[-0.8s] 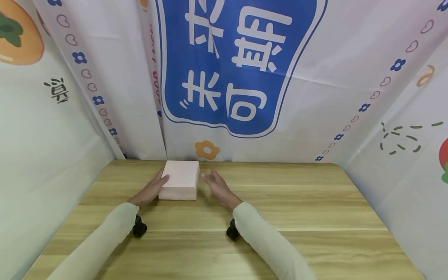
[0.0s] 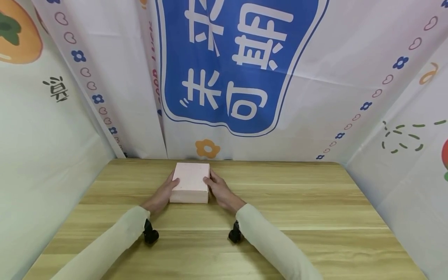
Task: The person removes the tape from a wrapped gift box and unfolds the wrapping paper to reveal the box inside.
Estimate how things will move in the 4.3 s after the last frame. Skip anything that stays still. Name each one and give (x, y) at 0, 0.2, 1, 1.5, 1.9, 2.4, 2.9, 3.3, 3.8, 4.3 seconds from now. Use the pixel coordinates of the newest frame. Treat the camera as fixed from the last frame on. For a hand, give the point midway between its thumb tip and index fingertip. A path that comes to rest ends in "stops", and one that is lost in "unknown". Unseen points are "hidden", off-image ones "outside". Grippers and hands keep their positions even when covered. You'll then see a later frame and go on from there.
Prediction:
pink wrapped gift box: (190, 183) (196, 184) (221, 190) (233, 192) (232, 192) (232, 188) (232, 184) (231, 186) (231, 188) (232, 194)
right hand: (201, 171) (206, 173) (229, 179) (240, 182) (239, 181) (240, 177) (239, 176) (239, 175) (242, 179) (242, 180)

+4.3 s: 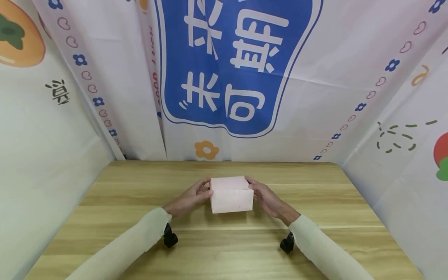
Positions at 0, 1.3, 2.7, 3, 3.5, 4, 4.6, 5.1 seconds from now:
left hand: (205, 183) (221, 194) (221, 194) unknown
right hand: (241, 181) (231, 188) (233, 187) (231, 187) (232, 184) (233, 186) stops

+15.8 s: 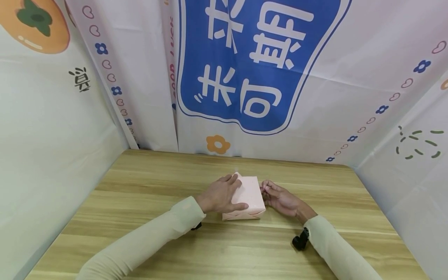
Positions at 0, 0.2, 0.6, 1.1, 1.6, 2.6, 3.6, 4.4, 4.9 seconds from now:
pink wrapped gift box: (244, 198) (243, 198) (244, 198) (243, 200) (238, 207) (242, 205) stops
right hand: (258, 188) (256, 184) (253, 187) (247, 193) (244, 192) (252, 184) (250, 193) (253, 197) (252, 198)

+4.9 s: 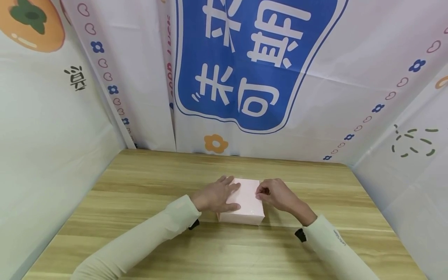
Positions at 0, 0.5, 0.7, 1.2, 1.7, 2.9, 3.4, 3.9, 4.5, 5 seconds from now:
right hand: (250, 197) (249, 196) (250, 197) (250, 196) (251, 194) (254, 195) (256, 194) (257, 195) (258, 195) (262, 194)

